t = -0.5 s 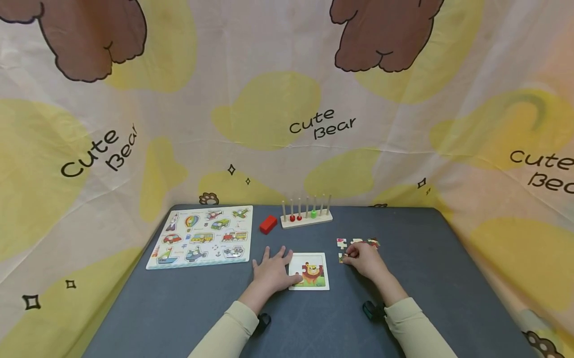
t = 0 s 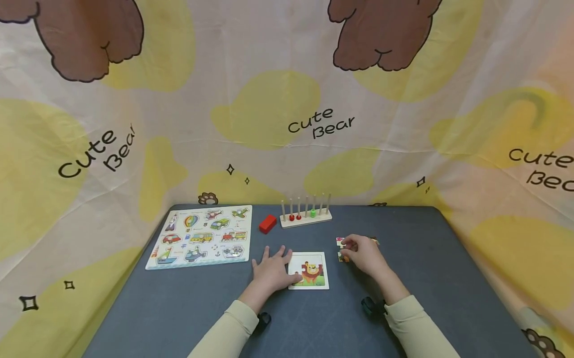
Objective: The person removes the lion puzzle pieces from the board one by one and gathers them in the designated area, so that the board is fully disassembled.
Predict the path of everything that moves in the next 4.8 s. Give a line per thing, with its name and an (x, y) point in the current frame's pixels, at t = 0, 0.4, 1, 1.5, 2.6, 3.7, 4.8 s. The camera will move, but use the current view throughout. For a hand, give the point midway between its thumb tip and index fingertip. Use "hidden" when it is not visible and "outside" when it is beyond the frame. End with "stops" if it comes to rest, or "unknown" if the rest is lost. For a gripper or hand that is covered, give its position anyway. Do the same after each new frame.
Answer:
lion face puzzle piece: (310, 268) (310, 268) (310, 268) (308, 268) (309, 266) (336, 252) (360, 255)
right hand: (338, 249) (321, 254) (304, 263) (301, 267) (302, 265) (331, 247) (358, 252)

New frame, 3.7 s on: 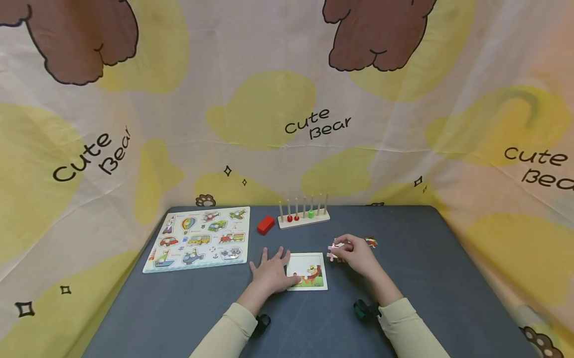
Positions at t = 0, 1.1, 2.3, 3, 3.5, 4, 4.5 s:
lion face puzzle piece: (334, 253) (359, 255) stops
right hand: (329, 248) (356, 252) (347, 242) (316, 260) (307, 272) stops

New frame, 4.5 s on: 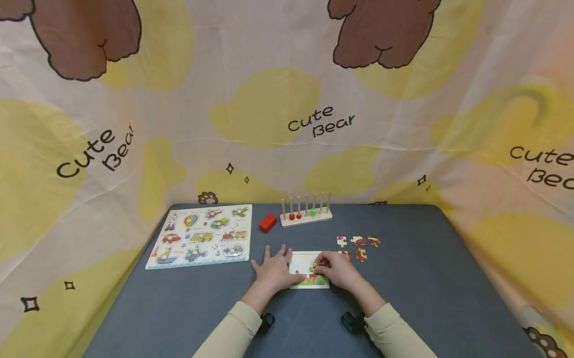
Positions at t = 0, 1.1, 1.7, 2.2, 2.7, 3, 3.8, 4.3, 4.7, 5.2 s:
yellow and brown lion puzzle edge piece: (317, 266) (331, 256) (365, 250) (376, 250) stops
right hand: (311, 269) (329, 255) (363, 244) (377, 245) (378, 252) (378, 252) (368, 248) (351, 248) (342, 251) (327, 256)

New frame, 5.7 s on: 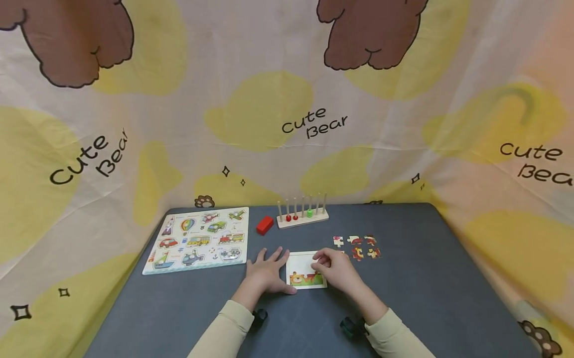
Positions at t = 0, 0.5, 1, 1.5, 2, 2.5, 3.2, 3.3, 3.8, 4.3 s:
yellow-orange lion puzzle corner piece: (295, 279) (295, 279) (295, 279) (295, 278) (295, 277) (302, 268) (318, 259) (321, 258) (339, 261) (343, 268)
right hand: (309, 264) (295, 273) (291, 281) (290, 279) (290, 278) (298, 268) (316, 258) (318, 258) (336, 259) (341, 265)

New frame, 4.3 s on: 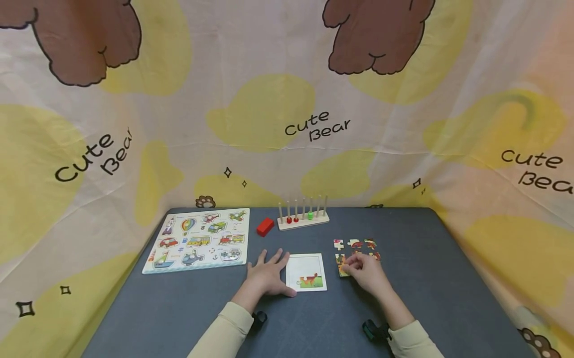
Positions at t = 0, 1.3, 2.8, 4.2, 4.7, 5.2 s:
green and orange lion body puzzle piece: (306, 281) (306, 281) (306, 282) (308, 273) (318, 266) (334, 261)
right hand: (342, 268) (335, 262) (299, 281) (306, 273) (317, 267) (332, 261)

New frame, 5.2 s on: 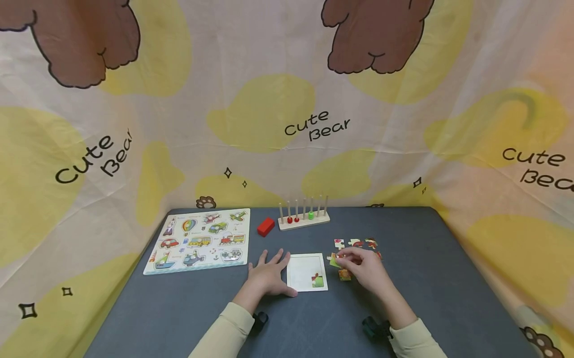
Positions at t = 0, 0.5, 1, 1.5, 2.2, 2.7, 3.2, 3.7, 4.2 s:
green and orange lion body puzzle piece: (335, 261) (345, 260) (359, 262) (361, 271) stops
right hand: (333, 261) (343, 258) (356, 260) (360, 268) (362, 271) (358, 259) (344, 259) (327, 265) (314, 272)

